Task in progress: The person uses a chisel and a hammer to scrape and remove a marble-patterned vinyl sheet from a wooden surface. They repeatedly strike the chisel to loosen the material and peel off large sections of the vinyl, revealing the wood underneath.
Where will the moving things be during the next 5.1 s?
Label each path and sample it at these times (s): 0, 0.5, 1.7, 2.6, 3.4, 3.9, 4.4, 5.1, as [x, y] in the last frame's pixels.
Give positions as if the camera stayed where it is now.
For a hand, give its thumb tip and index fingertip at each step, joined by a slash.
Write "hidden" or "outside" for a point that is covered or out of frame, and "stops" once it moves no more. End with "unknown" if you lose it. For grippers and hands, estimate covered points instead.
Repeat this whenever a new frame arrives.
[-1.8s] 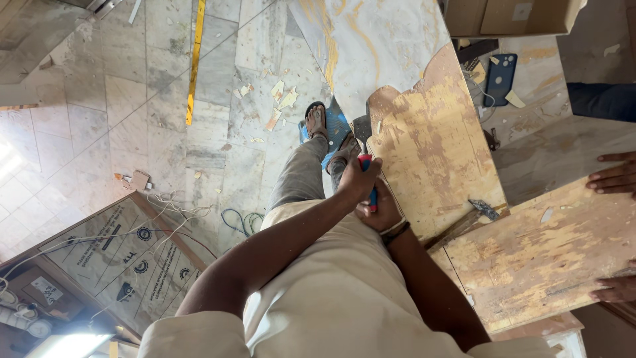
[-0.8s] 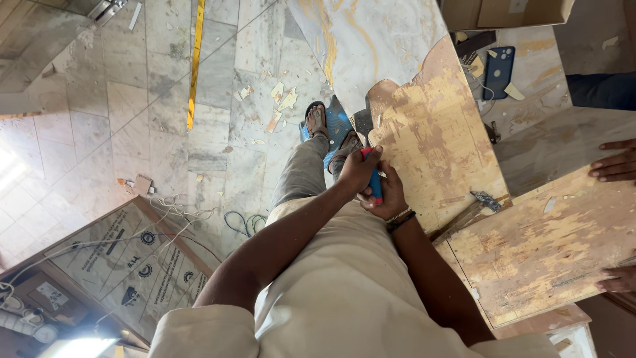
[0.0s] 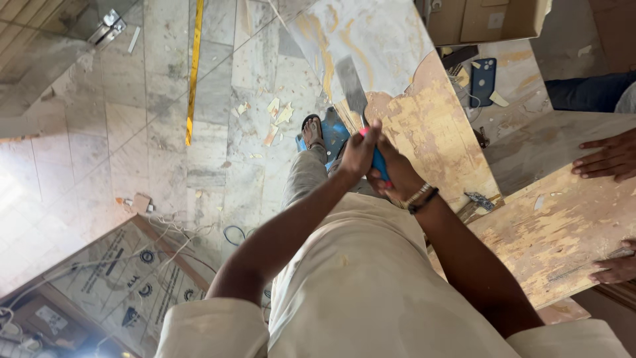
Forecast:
wide chisel with blue and red handle: [366, 134] [414, 161] [450, 155] [436, 149] [415, 141] [407, 136] [414, 121] [397, 159]
left hand: [377, 127]/[382, 146] [425, 159]/[426, 173] [459, 149]/[461, 164] [440, 137]/[442, 151] [427, 135]/[424, 148] [415, 131]/[414, 140] [422, 127]/[420, 133] [404, 157]/[406, 168]
right hand: [385, 138]/[368, 149] [452, 194]/[422, 194] [575, 235]/[594, 230] [499, 184]/[521, 168] [423, 151]/[417, 170] [409, 143]/[405, 165] [415, 140]/[419, 157] [410, 177]/[398, 180]

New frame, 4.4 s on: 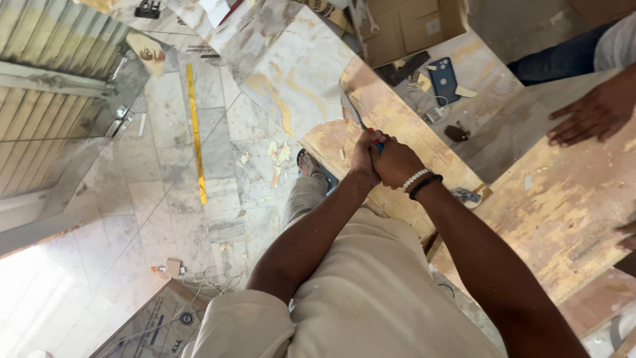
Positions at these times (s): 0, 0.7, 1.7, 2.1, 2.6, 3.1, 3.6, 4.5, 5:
wide chisel with blue and red handle: [368, 131] [371, 168] [370, 137] [364, 123] [368, 128] [346, 120] [355, 147] [368, 132] [365, 133]
left hand: [378, 134]/[379, 139] [378, 164]/[385, 173] [379, 132]/[386, 136] [370, 111]/[383, 118] [373, 121]/[385, 128] [346, 117]/[360, 122] [361, 146]/[373, 150] [370, 126]/[387, 131] [366, 126]/[384, 134]
right hand: [373, 147]/[386, 160] [387, 181]/[377, 187] [478, 164]/[468, 142] [401, 128]/[399, 98] [418, 138]/[400, 122] [362, 121]/[361, 117] [398, 155]/[381, 133] [445, 115]/[439, 87] [432, 149]/[424, 112]

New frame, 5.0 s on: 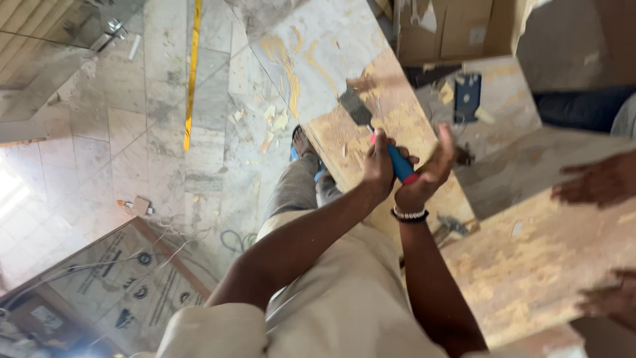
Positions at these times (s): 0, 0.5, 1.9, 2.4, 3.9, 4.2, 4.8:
wide chisel with blue and red handle: [378, 138] [374, 134] [374, 122] [368, 131] [362, 140] stops
claw hammer with wooden handle: [440, 237] [440, 237] [440, 237] [440, 237] [356, 225] stops
left hand: [380, 129]/[396, 142] [374, 122]/[391, 134] [372, 164]/[369, 133] [388, 157]/[392, 143] [379, 172]/[389, 161] [378, 170]/[390, 159] [376, 165]/[387, 157]
right hand: [444, 182]/[446, 137] [507, 170]/[513, 127] [395, 153]/[406, 140] [421, 215]/[444, 218] [386, 236]/[378, 229] [386, 234]/[376, 233] [385, 230]/[374, 231]

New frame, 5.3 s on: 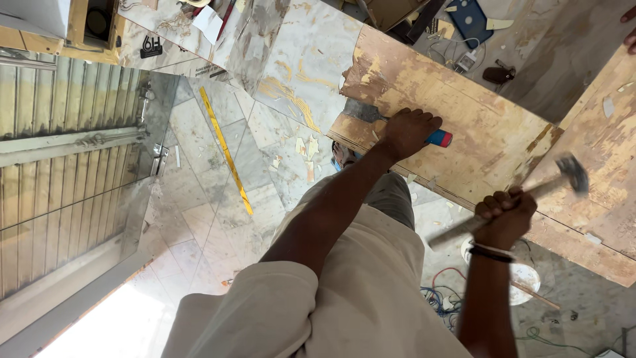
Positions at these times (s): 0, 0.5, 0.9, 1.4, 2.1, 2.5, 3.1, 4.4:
claw hammer with wooden handle: [505, 209] [469, 204] [498, 199] [482, 217] [524, 223] [523, 228] [442, 206] [432, 210]
left hand: [427, 139]/[434, 125] [423, 136]/[428, 125] [423, 138]/[428, 125] [423, 139]/[426, 126] [425, 153]/[419, 130] [424, 152]/[418, 131] [422, 150]/[418, 129] [419, 149]/[414, 130]
right hand: [510, 189]/[500, 191] [477, 183]/[466, 186] [509, 183]/[499, 185] [492, 196]/[489, 202] [538, 206]/[530, 207] [539, 208]/[531, 215] [477, 187]/[472, 192] [462, 192]/[454, 195]

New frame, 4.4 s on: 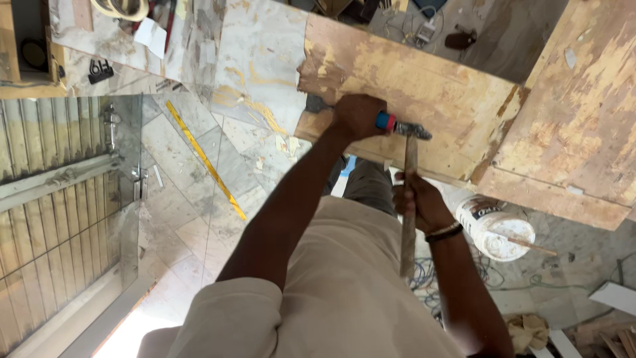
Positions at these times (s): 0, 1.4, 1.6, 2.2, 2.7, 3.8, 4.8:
wide chisel with blue and red handle: [351, 112] [308, 98] [208, 92] [335, 117] [349, 84] [360, 65] [360, 74]
claw hammer with wooden handle: [409, 197] [449, 201] [439, 192] [441, 210] [465, 209] [539, 166] [434, 159]
left hand: [386, 137]/[379, 118] [336, 110]/[325, 102] [272, 108]/[263, 94] [373, 144]/[375, 127] [388, 112]/[385, 96] [405, 79]/[398, 62] [397, 96]/[396, 80]
right hand: [439, 172]/[431, 176] [447, 176]/[438, 184] [436, 167]/[428, 177] [439, 181]/[430, 192] [467, 180]/[457, 189] [570, 144]/[558, 148] [468, 142]/[456, 145]

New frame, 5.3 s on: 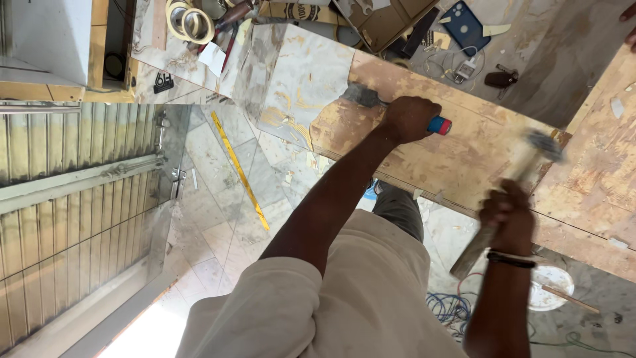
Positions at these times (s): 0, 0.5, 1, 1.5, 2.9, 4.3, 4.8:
wide chisel with blue and red handle: [397, 110] [391, 111] [392, 111] [391, 110] [390, 109] [380, 101] [381, 100]
claw hammer with wooden handle: [503, 207] [515, 219] [507, 216] [448, 199] [451, 196] [494, 191] [481, 203]
left hand: [429, 130]/[431, 118] [419, 131]/[422, 119] [419, 129]/[421, 119] [416, 130]/[417, 117] [415, 129]/[414, 116] [405, 120]/[403, 105] [403, 119]/[401, 104]
right hand: [517, 187]/[503, 189] [531, 199]/[518, 201] [529, 202]/[511, 206] [469, 190]/[459, 193] [467, 175]/[460, 181] [503, 169]/[494, 174] [492, 174]/[479, 179]

